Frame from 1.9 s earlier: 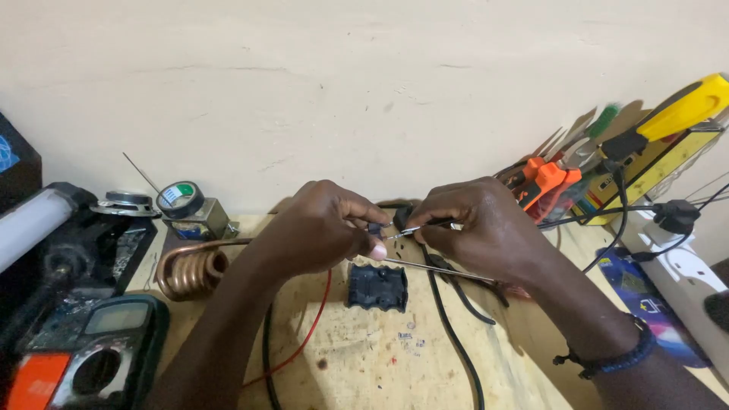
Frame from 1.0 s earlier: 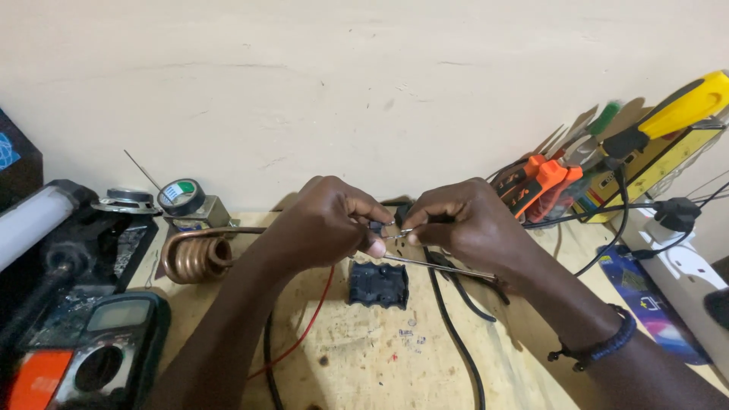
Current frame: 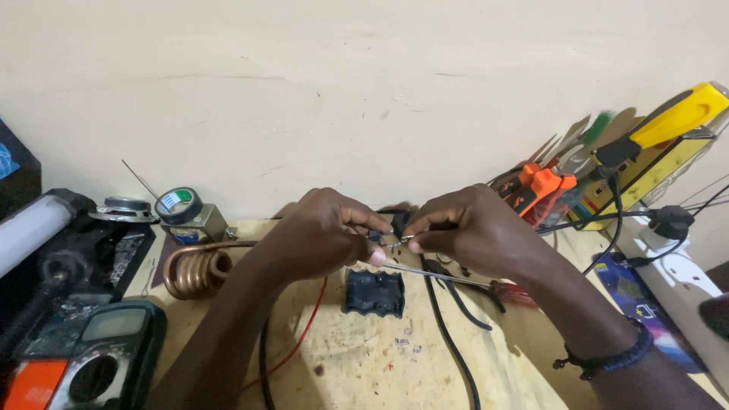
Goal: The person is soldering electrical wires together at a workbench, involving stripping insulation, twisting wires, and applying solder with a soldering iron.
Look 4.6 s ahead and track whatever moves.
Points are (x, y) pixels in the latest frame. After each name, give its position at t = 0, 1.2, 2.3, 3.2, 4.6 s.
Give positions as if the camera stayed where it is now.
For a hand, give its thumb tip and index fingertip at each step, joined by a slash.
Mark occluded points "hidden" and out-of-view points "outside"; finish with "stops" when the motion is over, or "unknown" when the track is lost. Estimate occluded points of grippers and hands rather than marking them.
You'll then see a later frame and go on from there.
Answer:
left hand: (383, 254)/(394, 233) (389, 255)/(397, 232) (369, 240)/(382, 228) (373, 246)/(392, 230) (376, 245)/(380, 230)
right hand: (412, 243)/(400, 247) (405, 244)/(399, 249) (405, 237)/(400, 229) (403, 237)/(406, 246) (409, 212)/(402, 205)

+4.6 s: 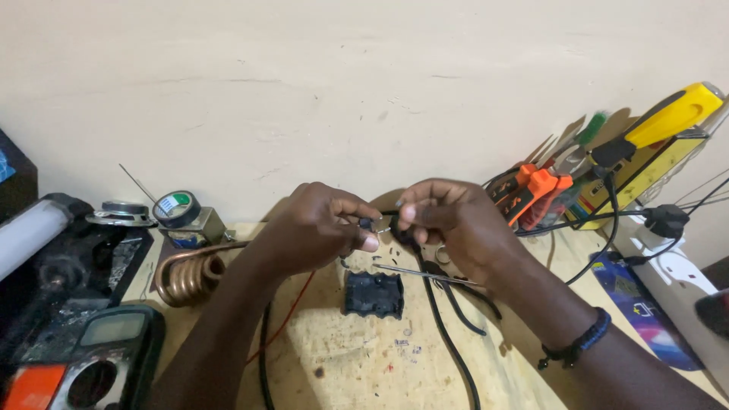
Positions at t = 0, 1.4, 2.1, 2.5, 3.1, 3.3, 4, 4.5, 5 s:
copper coil immersion heater element: (194, 276) (202, 267) (189, 265) (173, 268) (167, 269) (183, 269) (190, 328) stops
black power cord with stripped wire ends: (263, 347) (263, 347) (263, 347) (263, 347) (263, 347) (263, 347) (260, 323) (257, 325) (309, 307)
left hand: (373, 245)/(377, 230) (371, 241)/(382, 225) (360, 223)/(368, 196) (348, 212)/(356, 178) (368, 237)/(373, 203) (368, 337)/(383, 309) (267, 213)/(267, 232) (282, 236)/(276, 249) (359, 212)/(360, 211)
right hand: (406, 213)/(399, 205) (413, 201)/(404, 216) (450, 232)/(434, 222) (444, 237)/(423, 229) (396, 240)/(382, 232) (386, 250)/(381, 253) (395, 237)/(392, 239) (344, 313)/(337, 326) (379, 234)/(376, 213)

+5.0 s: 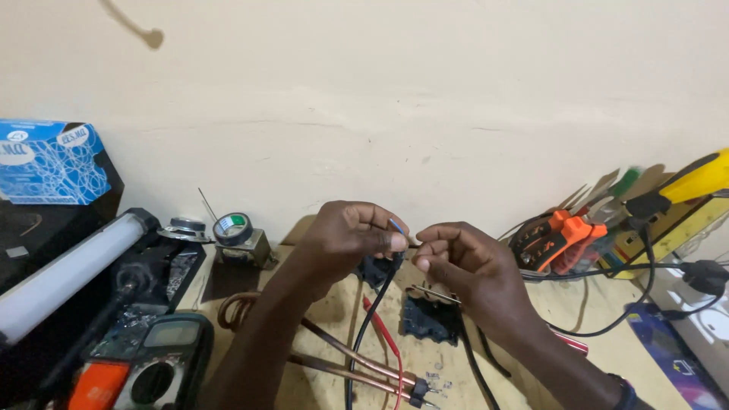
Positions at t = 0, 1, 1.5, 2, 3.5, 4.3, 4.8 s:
black power cord with stripped wire ends: (366, 322) (351, 332) (351, 355) outside (352, 324) stops
left hand: (405, 242)/(405, 240) (396, 271)/(396, 265) (402, 284)/(400, 288) (404, 270)/(397, 278) (395, 258)/(398, 252) (392, 247)/(400, 244) (399, 237)/(403, 244)
right hand: (420, 263)/(417, 243) (452, 242)/(450, 236) (235, 297)/(227, 296) (190, 290)/(189, 299) (425, 249)/(419, 240) (429, 251)/(429, 237) (445, 235)/(432, 228)

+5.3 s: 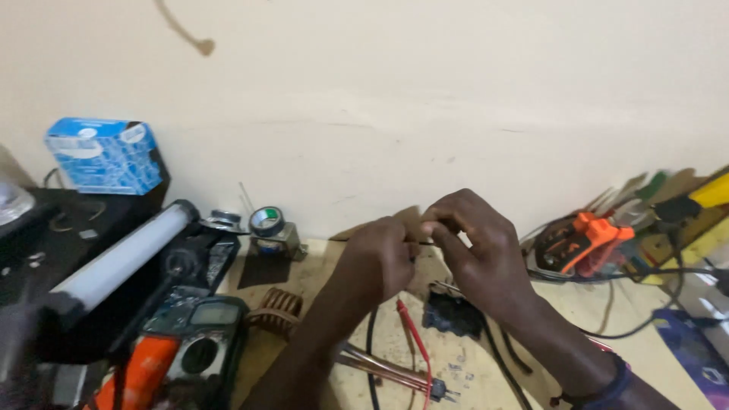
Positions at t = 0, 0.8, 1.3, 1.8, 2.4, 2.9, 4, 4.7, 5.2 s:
black power cord with stripped wire ends: (370, 333) (365, 325) (365, 329) (363, 330) (371, 338) (375, 336) (369, 323) (374, 314) (383, 316)
black soldering iron: hidden hidden hidden hidden (301, 208) (297, 204) (521, 232) (523, 263) (506, 251)
left hand: (409, 259)/(409, 255) (390, 261)/(398, 260) (395, 260)/(402, 260) (393, 262)/(405, 261) (383, 258)/(389, 254) (363, 279)/(367, 276) (379, 240)/(389, 249) (413, 252)/(411, 262) (413, 250)/(404, 261)
right hand: (422, 222)/(421, 222) (97, 347)/(115, 331) (100, 382)/(99, 376) (113, 364)/(103, 342) (276, 212)/(286, 210) (279, 225)/(276, 235) (512, 223)/(514, 225) (500, 253)/(498, 257) (498, 264)/(505, 255)

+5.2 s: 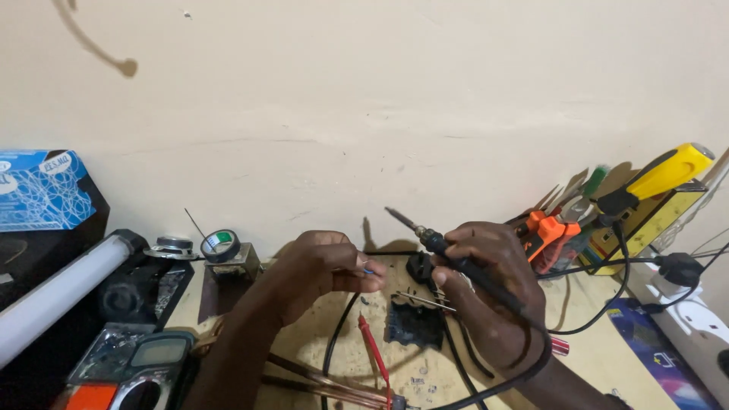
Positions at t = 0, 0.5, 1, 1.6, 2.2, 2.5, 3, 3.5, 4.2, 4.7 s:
black power cord with stripped wire ends: (336, 330) (355, 327) (363, 318) (344, 324) (342, 321) (349, 318) (346, 319) (345, 321) (330, 319) (325, 319)
black soldering iron: (450, 253) (440, 235) (416, 227) (413, 240) (430, 230) (434, 227) (432, 226) (427, 229) (436, 246) (502, 214)
short piece of solder wire: hidden hidden (345, 238) (352, 241) (359, 243) (346, 238) (357, 226) (374, 237) (350, 239) (355, 245)
left hand: (364, 259)/(356, 271) (367, 256)/(369, 265) (335, 235)/(337, 244) (350, 232)/(359, 247) (351, 247)/(351, 250) (334, 225)/(337, 234) (338, 222)/(346, 227) (358, 238)/(364, 239) (342, 244)/(333, 248) (354, 257)/(334, 255)
right hand: (442, 267)/(450, 257) (412, 292)/(411, 261) (379, 263)/(393, 251) (387, 270)/(379, 253) (416, 255)/(391, 245) (410, 252)/(396, 240) (402, 251)/(393, 244) (399, 258)/(392, 249) (416, 282)/(404, 235) (549, 183)/(497, 208)

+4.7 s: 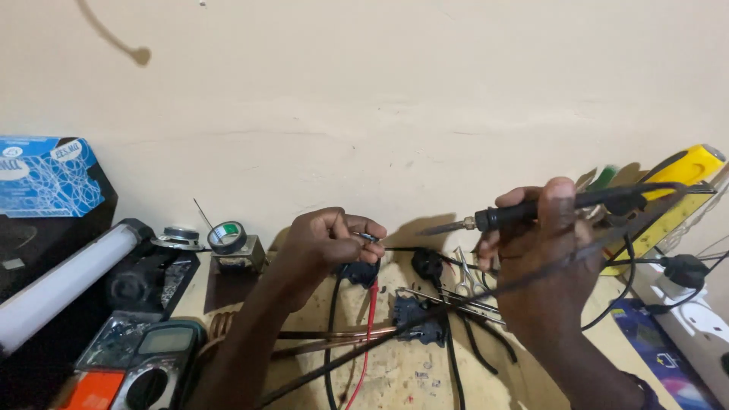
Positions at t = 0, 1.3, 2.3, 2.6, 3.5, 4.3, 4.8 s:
black soldering iron: (513, 213) (459, 235) stops
left hand: (361, 253)/(342, 251) (367, 254)/(349, 250) stops
right hand: (562, 182)/(508, 207) (445, 231)/(447, 237) (444, 227)/(444, 240) (443, 230)/(445, 241) (443, 232)/(443, 241) (441, 231)/(439, 244) (444, 232)/(448, 235)

